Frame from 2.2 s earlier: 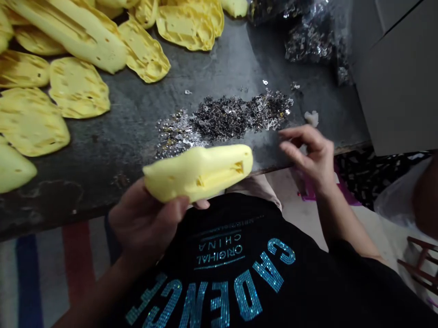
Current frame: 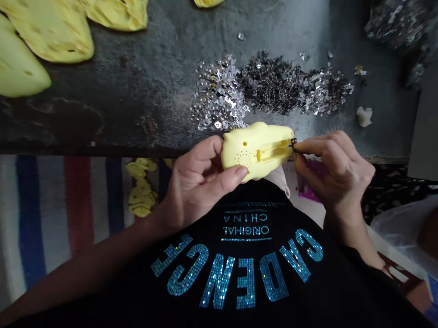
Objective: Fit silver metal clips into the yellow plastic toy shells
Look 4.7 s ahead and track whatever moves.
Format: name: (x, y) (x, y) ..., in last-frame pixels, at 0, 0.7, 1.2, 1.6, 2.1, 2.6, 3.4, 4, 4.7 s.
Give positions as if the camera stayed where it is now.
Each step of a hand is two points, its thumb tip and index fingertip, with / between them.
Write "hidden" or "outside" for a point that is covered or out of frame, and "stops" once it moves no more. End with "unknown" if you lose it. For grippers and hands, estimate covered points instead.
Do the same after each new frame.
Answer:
yellow plastic toy shell: (259, 151) (259, 149) (262, 150) (279, 171) (294, 200) (262, 158) (233, 162) (207, 158) (220, 159)
left hand: (248, 171)/(239, 169) (250, 164)/(246, 157) (252, 178)/(235, 177) (264, 221)/(267, 174) (269, 248)/(308, 169) (256, 194)/(242, 155) (229, 218)/(208, 156) (173, 193)/(171, 137) (190, 193)/(195, 135)
right hand: (297, 154)/(289, 155) (296, 157)/(288, 147) (289, 154)/(296, 126) (285, 162)/(294, 134) (302, 180)/(316, 151) (280, 179)/(291, 147) (248, 172)/(246, 158) (256, 107)/(257, 110) (272, 113)/(272, 112)

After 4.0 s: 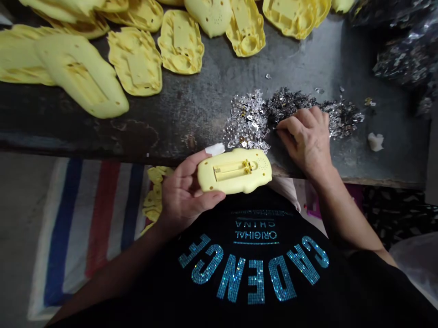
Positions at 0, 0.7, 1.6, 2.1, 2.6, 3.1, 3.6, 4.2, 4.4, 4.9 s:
yellow plastic toy shell: (235, 171) (245, 173) (245, 175) (251, 175) (265, 181) (267, 183) (268, 182) (268, 181) (269, 183) (278, 184)
small silver metal clip: hidden hidden (283, 148) (287, 154) (289, 180) (285, 183) (282, 183) (282, 184) (283, 185) (290, 186)
left hand: (207, 200)/(208, 152) (220, 201)/(225, 152) (235, 200)/(228, 153) (246, 200)/(235, 155) (261, 217)/(257, 160) (261, 217)/(260, 162) (264, 216)/(261, 163) (262, 216)/(256, 160) (264, 219)/(258, 161) (273, 223)/(280, 188)
right hand: (276, 129)/(276, 132) (290, 135)/(290, 134) (286, 147)/(281, 148) (289, 153)/(290, 154) (289, 185)/(289, 185) (291, 186)/(284, 190) (287, 189)/(279, 191) (293, 192)/(278, 189) (296, 191)/(283, 190) (291, 192)/(297, 190)

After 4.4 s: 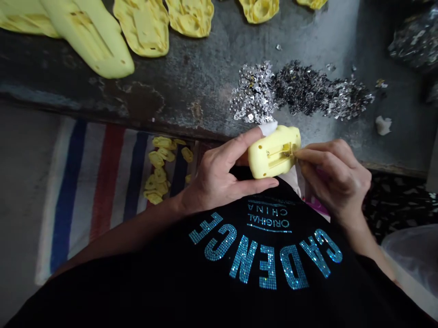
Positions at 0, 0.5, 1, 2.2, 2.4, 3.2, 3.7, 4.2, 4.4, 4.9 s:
yellow plastic toy shell: (274, 152) (283, 153) (301, 144) (281, 152) (282, 150) (305, 162) (322, 179) (261, 165) (226, 155) (225, 145)
left hand: (267, 189)/(265, 129) (275, 194)/(285, 156) (284, 183)/(303, 170) (278, 180)/(285, 139) (277, 179)/(277, 133) (291, 198)/(322, 157) (291, 216)/(332, 169) (251, 191)/(270, 135) (211, 163)/(224, 127) (208, 146)/(217, 122)
right hand: (300, 162)/(288, 158) (296, 162)/(302, 160) (290, 160)/(298, 163) (293, 148)/(299, 153) (301, 146)/(302, 152) (296, 164)/(313, 133) (321, 185)/(346, 147) (275, 167)/(281, 143) (281, 134)/(277, 132) (280, 148)/(278, 147)

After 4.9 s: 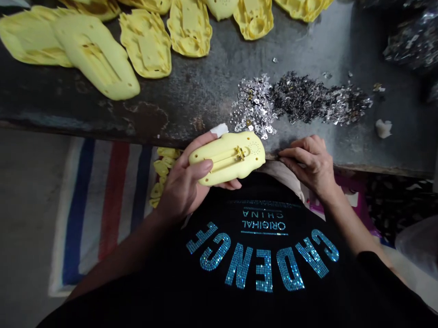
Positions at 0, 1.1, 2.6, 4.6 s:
yellow plastic toy shell: (227, 158) (269, 165) (276, 170) hidden
small silver metal clip: (277, 155) (286, 159) (287, 166) hidden
left hand: (212, 160)/(219, 135) (273, 170)/(269, 135) (278, 177)/(279, 141) (151, 171)/(152, 163)
right hand: (281, 156)/(279, 155) (285, 165)/(291, 158) (297, 168)/(295, 158) (206, 50)/(203, 40)

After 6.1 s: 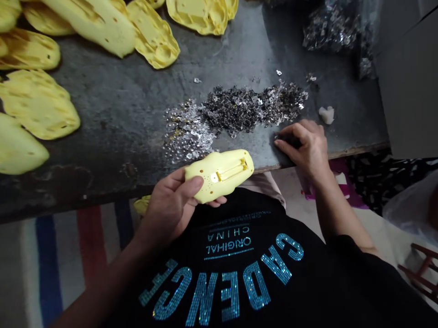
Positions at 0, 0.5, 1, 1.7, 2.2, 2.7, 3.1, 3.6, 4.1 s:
yellow plastic toy shell: (219, 175) (218, 173) (218, 175) (217, 174) (218, 177) (207, 186) (204, 192) (208, 187) (204, 195)
small silver metal clip: (276, 138) (274, 142) (272, 147) (267, 148) (256, 158) (245, 161) (246, 162) (247, 164) (246, 167)
left hand: (211, 176)/(211, 169) (210, 174)/(212, 167) (208, 175)/(214, 165) (207, 174)/(213, 167) (209, 176)/(218, 170) (205, 186)/(213, 180) (209, 194)/(216, 186) (205, 188)/(214, 178) (210, 200)/(215, 193)
right hand: (279, 138)/(281, 139) (272, 139)/(273, 141) (276, 143)/(273, 145) (274, 151)/(272, 141) (260, 161)/(260, 162) (254, 165)/(247, 170) (255, 167)/(247, 173) (260, 170)/(243, 171) (251, 168)/(250, 153)

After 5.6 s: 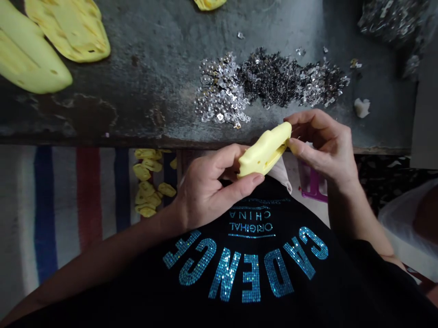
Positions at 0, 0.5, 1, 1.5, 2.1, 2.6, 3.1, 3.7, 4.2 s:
yellow plastic toy shell: (265, 151) (280, 177) (287, 187) (253, 117) (206, 165) (194, 152) (207, 152) (231, 157) (236, 159)
small silver metal clip: hidden hidden hidden hidden hidden (248, 122) (257, 149) (247, 148) (248, 152)
left hand: (261, 177)/(260, 166) (276, 228)/(274, 170) (270, 238)/(303, 155) unknown
right hand: (285, 145)/(284, 126) (291, 155)/(295, 134) (302, 166)/(310, 140) (268, 154)/(270, 141) (252, 154)/(254, 136) (252, 123)/(250, 124) (262, 147)/(261, 149) (250, 147)/(257, 153) (249, 150)/(260, 157)

